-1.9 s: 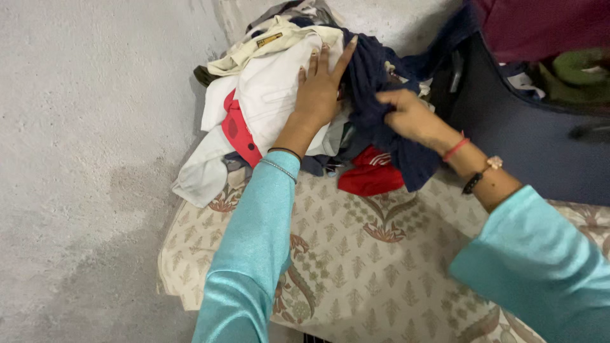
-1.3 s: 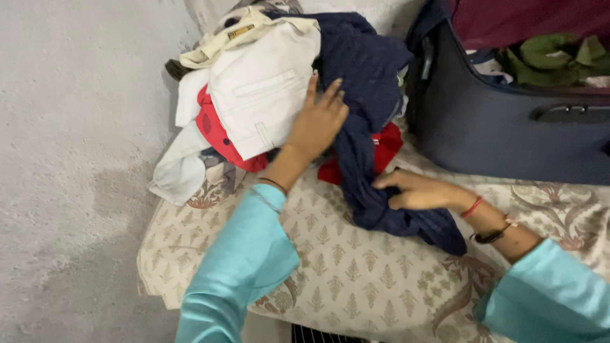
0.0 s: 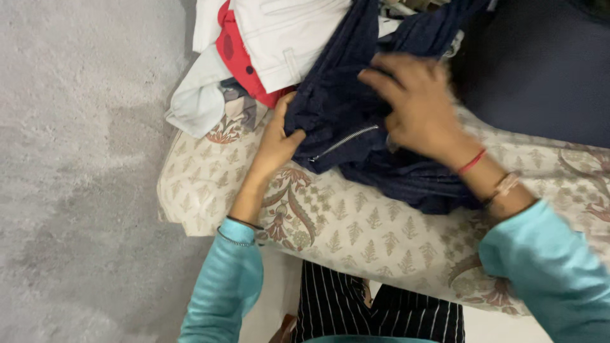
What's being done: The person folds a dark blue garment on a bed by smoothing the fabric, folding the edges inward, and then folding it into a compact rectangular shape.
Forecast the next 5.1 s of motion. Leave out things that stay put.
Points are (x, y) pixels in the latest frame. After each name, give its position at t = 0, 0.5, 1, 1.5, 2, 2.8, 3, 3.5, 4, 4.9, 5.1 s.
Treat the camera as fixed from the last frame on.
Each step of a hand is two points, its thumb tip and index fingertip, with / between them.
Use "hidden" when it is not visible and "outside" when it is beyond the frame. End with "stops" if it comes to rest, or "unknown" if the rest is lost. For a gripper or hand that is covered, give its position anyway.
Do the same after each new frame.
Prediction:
dark blue ribbed garment: (357, 124) (340, 118) (350, 160) (318, 129) (324, 124) (293, 131) (287, 142) (294, 161) (307, 155) (328, 167) (330, 166)
left hand: (302, 133)/(299, 92) (281, 138)/(281, 110) (295, 160)/(294, 145) (235, 132)/(241, 116) (294, 175)/(280, 124) (228, 160)/(221, 143) (208, 170)/(200, 157) (223, 217)/(226, 168) (275, 204)/(278, 178) (245, 167)/(227, 151) (226, 167)/(197, 159)
right hand: (392, 122)/(369, 82) (356, 150)/(347, 135) (321, 240)/(305, 217) (419, 159)/(418, 141) (357, 109)/(339, 88) (317, 174)/(311, 165) (302, 196)/(286, 183) (374, 207)/(355, 144) (427, 173)/(417, 145) (366, 240)/(330, 232) (336, 253)/(321, 242)

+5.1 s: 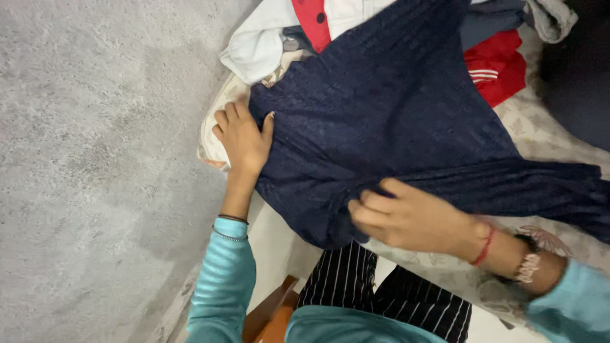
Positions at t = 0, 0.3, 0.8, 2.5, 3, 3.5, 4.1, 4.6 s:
dark blue ribbed garment: (386, 138) (394, 137) (399, 129) (403, 134) (390, 146) (379, 134) stops
left hand: (272, 116)/(245, 102) (265, 106)/(249, 99) (310, 82)/(302, 58) (358, 18)/(338, 5) (290, 47)/(280, 51) (276, 54)/(270, 58) (294, 60)/(284, 53) (291, 68)/(296, 53)
right hand: (374, 228)/(360, 214) (313, 256)/(303, 239) outside outside unknown

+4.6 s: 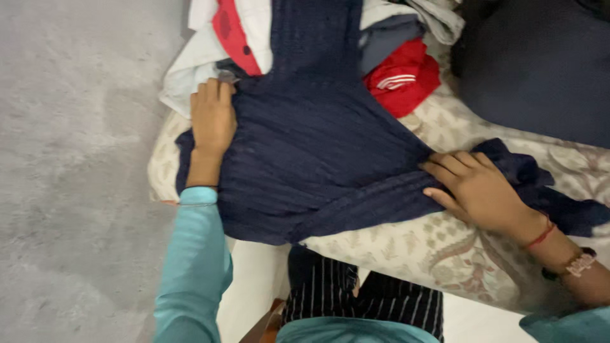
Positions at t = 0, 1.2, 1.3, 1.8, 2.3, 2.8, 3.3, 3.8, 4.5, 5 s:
dark blue ribbed garment: (324, 152) (424, 167) (413, 165) (395, 173) (385, 174) (389, 175) (384, 182) (389, 180) (397, 180) (395, 182)
left hand: (229, 103)/(231, 88) (378, 54)/(382, 46) (376, 56)/(378, 48) (376, 99)/(398, 79) (478, 291)/(463, 268) (521, 317)/(532, 297) (535, 335)/(537, 313) (375, 98)/(394, 85) (377, 85)/(393, 74) (370, 94)/(384, 89)
right hand: (425, 193)/(424, 166) outside outside (579, 170)/(588, 163) (558, 183)/(568, 174) (566, 177)/(573, 164) (569, 174)/(586, 179) (570, 176)/outside outside (605, 158)/outside

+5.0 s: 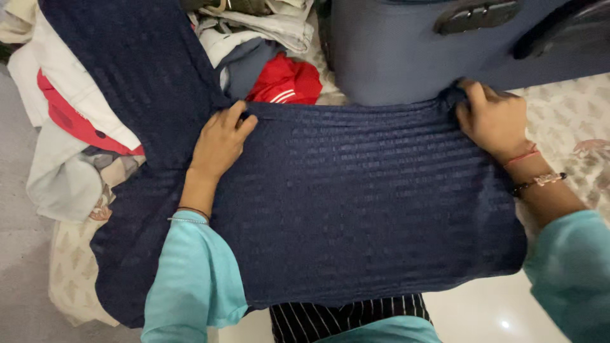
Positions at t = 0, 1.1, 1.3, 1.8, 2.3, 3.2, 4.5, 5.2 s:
dark blue ribbed garment: (305, 200) (294, 187) (300, 189) (296, 190) (298, 191) (301, 185) (295, 211) (272, 219)
left hand: (243, 127)/(253, 117) (453, 227)/(462, 171) (459, 224)/(467, 168) (470, 214)/(446, 192) (442, 203)/(435, 195) (431, 224)/(450, 188) (327, 178)/(327, 145) (243, 182)/(235, 159)
right hand: (463, 103)/(466, 88) (489, 159)/(498, 152) (490, 189)/(516, 189) (476, 197)/(461, 192) (470, 198)/(475, 214) (535, 222)/(532, 175) (469, 112)/(478, 92) (358, 150)/(351, 120)

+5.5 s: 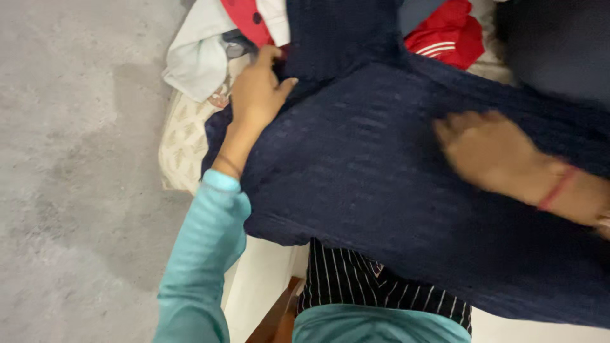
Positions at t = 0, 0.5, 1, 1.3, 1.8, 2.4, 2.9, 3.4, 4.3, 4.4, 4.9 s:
dark blue ribbed garment: (381, 171) (372, 166) (364, 158) (361, 154) (358, 151) (385, 161) (375, 148) (374, 163) (380, 171) (378, 171) (386, 186)
left hand: (291, 82)/(279, 61) (288, 68)/(281, 41) (267, 89)/(263, 47) (236, 111)/(204, 83) (197, 95)/(191, 87) (313, 61)/(309, 38) (296, 52)/(296, 49) (271, 45)/(285, 51) (293, 60)/(289, 77) (298, 67)/(291, 75) (275, 70)/(260, 48)
right hand: (452, 150)/(443, 123) (336, 120)/(323, 88) (337, 105)/(327, 76) (338, 104)/(330, 78) (343, 116)/(332, 88) (343, 114)/(336, 92) outside (351, 89)/(358, 88) (340, 144)/(349, 105) (343, 132)/(340, 95) (326, 162)/(319, 137)

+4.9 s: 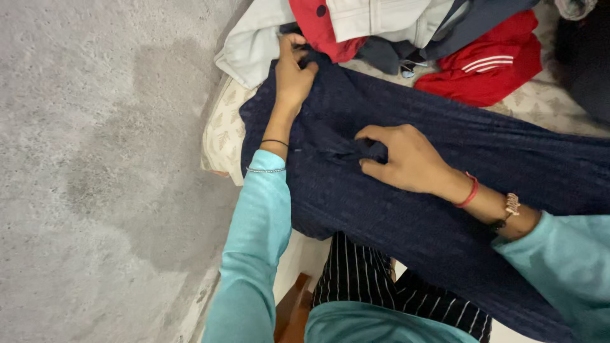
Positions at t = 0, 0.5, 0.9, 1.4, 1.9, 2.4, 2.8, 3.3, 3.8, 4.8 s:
dark blue ribbed garment: (419, 195) (426, 196) (445, 199) (451, 204) (434, 190) (434, 190) (430, 192) (430, 191) (450, 205) (444, 183)
left hand: (314, 66)/(302, 43) (300, 73)/(309, 51) (414, 143)/(413, 132) (410, 144)/(412, 137) (408, 143)/(412, 136) (408, 136)/(414, 132) (409, 152)/(407, 145) (461, 168)/(484, 131) (470, 175)/(485, 135) (326, 53)/(344, 78)
right hand: (364, 166)/(358, 140) (381, 176)/(366, 142) (474, 170)/(467, 149) (433, 145)/(434, 133) outside outside outside (574, 193)/(604, 156) (606, 214)/outside (359, 180)/(352, 150)

